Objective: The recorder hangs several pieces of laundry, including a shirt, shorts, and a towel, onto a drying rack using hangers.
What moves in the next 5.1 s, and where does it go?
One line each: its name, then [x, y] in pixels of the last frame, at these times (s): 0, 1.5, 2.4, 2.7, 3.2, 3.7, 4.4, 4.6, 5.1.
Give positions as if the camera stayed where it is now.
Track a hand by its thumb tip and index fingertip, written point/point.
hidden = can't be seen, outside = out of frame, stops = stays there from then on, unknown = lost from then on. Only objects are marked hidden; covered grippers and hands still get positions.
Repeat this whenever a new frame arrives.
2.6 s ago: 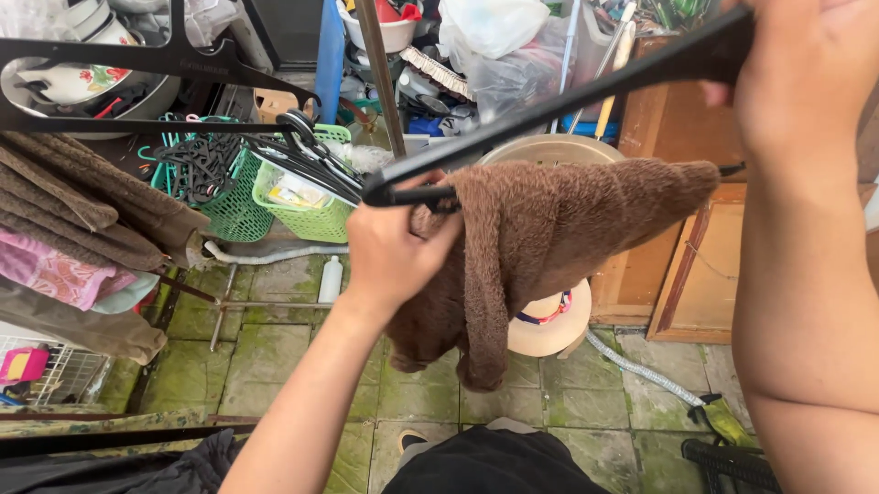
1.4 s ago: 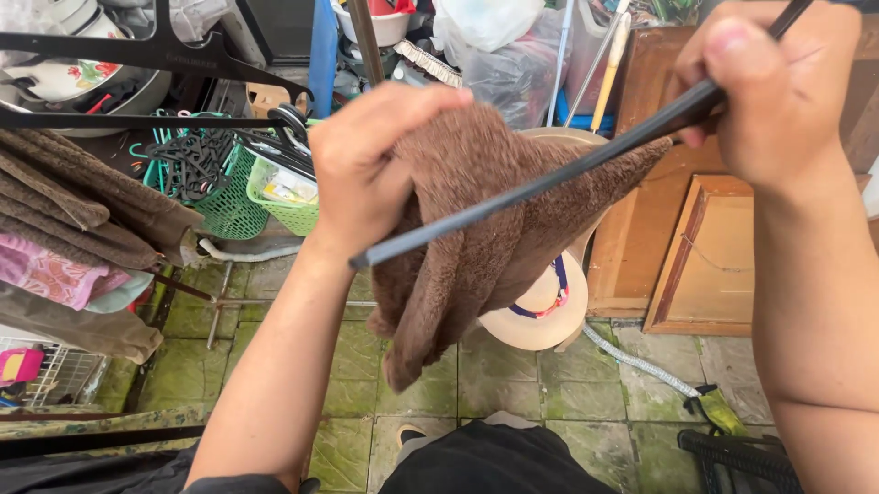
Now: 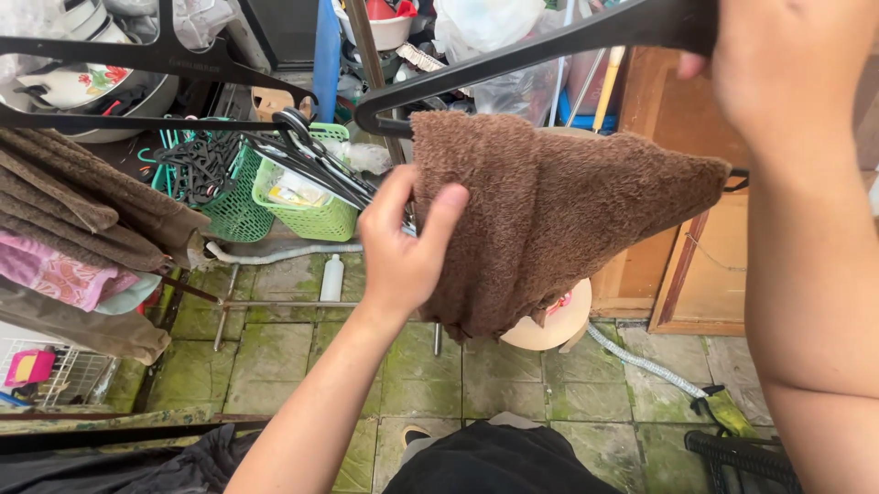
black plastic hanger: [591, 36] [522, 79] [576, 80] [547, 61] [524, 62] [519, 59] [538, 48] [523, 40] [517, 56]
brown towel: [536, 220] [524, 249] [554, 256] [509, 257] [501, 237] [515, 236] [529, 245] [536, 234] [527, 256]
left hand: [456, 187]/[434, 180] [740, 294]/[703, 290] [452, 156]/[406, 154] [420, 150]/[387, 156] [397, 170]/[362, 182] [412, 172]/[378, 182] [412, 179]/[380, 188] [399, 178]/[369, 189] [402, 180]/[374, 184]
right hand: outside/[698, 11] [543, 7]/[523, 38] [628, 33]/[605, 61] [703, 178]/[735, 160] [618, 163]/[616, 167] [652, 151]/[643, 151] [602, 229]/[599, 207] [624, 219]/[614, 208] [607, 238]/[602, 223]

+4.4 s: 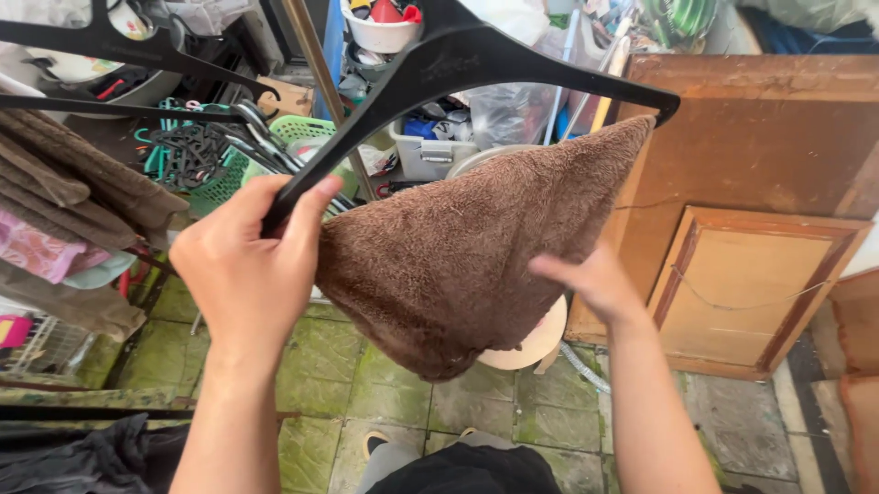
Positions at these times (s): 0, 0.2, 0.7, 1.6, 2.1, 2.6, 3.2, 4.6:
black plastic hanger: [460, 58] [446, 49] [439, 64] [405, 91] outside outside hidden hidden
brown towel: [467, 254] [478, 245] [470, 266] [443, 255] outside outside hidden outside
left hand: [328, 176]/[298, 182] [316, 174]/[287, 182] [318, 176]/[292, 178] [300, 245]/[282, 241] outside unknown
right hand: [555, 246]/[557, 225] [582, 239]/[576, 227] [566, 257]/[566, 242] [373, 351]/[385, 339] unknown

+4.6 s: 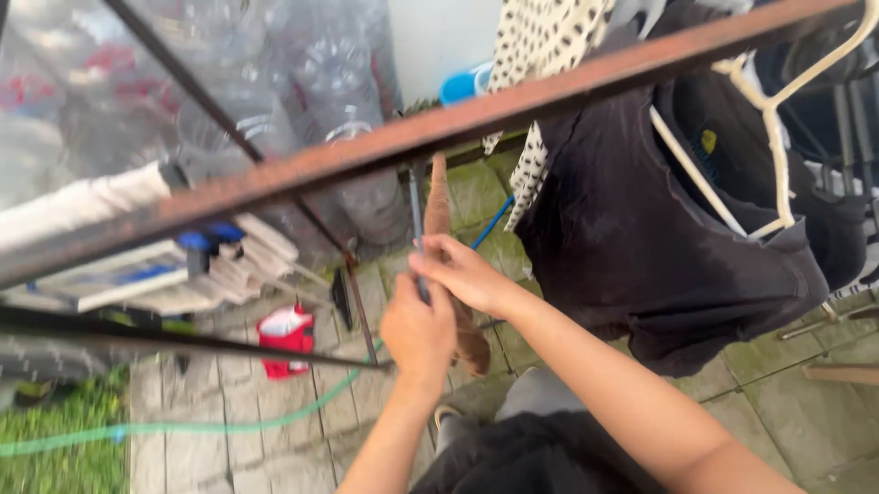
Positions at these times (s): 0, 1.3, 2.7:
black plastic hanger: [416, 220] outside hidden
brown towel: [446, 261] [472, 55] outside
left hand: [433, 277]/[421, 280] outside [493, 84]/[489, 74]
right hand: [421, 254]/[415, 241] outside [506, 28]/[515, 12]

